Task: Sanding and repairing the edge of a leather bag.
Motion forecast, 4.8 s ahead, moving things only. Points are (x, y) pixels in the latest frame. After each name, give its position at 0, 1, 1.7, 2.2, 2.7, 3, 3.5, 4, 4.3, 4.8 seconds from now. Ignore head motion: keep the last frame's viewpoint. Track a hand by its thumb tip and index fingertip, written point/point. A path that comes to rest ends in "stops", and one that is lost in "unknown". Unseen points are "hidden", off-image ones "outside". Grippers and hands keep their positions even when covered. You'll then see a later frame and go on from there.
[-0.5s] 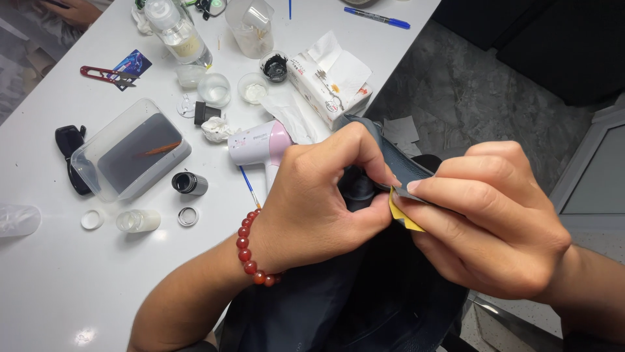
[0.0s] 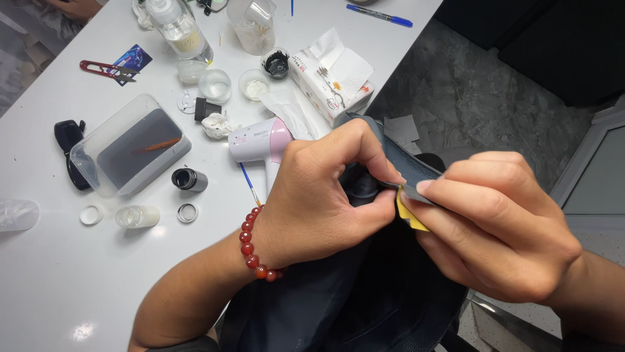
dark blue leather bag: (376, 256) (371, 255) (378, 246) (393, 253) (387, 252) (383, 244) stops
folded yellow and grey sandpaper: (412, 206) (420, 211) (519, 184) (431, 227) (431, 223) (468, 214) (445, 208) (463, 204) (465, 201) (500, 202)
left hand: (398, 192)/(379, 176) (390, 190)/(376, 176) (380, 187)/(367, 171) (389, 206)/(371, 192) (389, 207)/(370, 193) (379, 197)/(364, 184) (388, 199)/(390, 189) (382, 196)/(383, 187) (382, 196)/(383, 187) (377, 206)/(378, 197)
right hand: (406, 209)/(414, 195) (412, 205)/(424, 194) (504, 190)/(513, 183) (430, 230)/(449, 216) (423, 233)/(438, 220) (456, 223)/(468, 208) (448, 225)/(456, 210) (460, 226)/(467, 212) (462, 228)/(473, 210) (488, 209)/(501, 201)

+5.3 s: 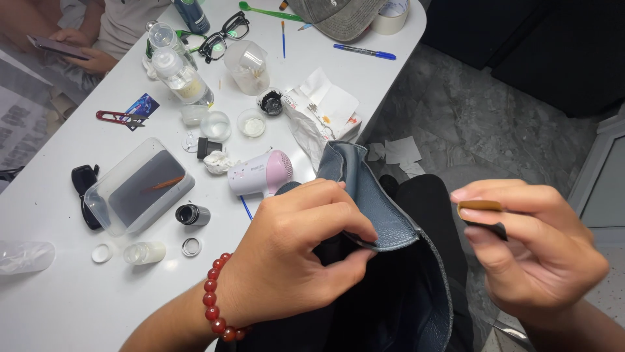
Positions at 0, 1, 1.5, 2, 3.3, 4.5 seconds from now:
dark blue leather bag: (366, 279) (368, 279) (339, 291) (323, 297) (311, 294) (315, 302)
folded yellow and grey sandpaper: (482, 216) (422, 218) (426, 272) (404, 277) (340, 271) (418, 186)
left hand: (367, 252)/(364, 238) (370, 265)/(367, 257) (318, 279)/(311, 279) (320, 293)/(297, 276) (302, 267)/(279, 269) (298, 286)/(268, 291)
right hand: (462, 225)/(466, 216) (424, 232)/(415, 221) (427, 282)/(410, 270) (408, 283)/(390, 276) (368, 317)/(351, 294) (414, 197)/(410, 195)

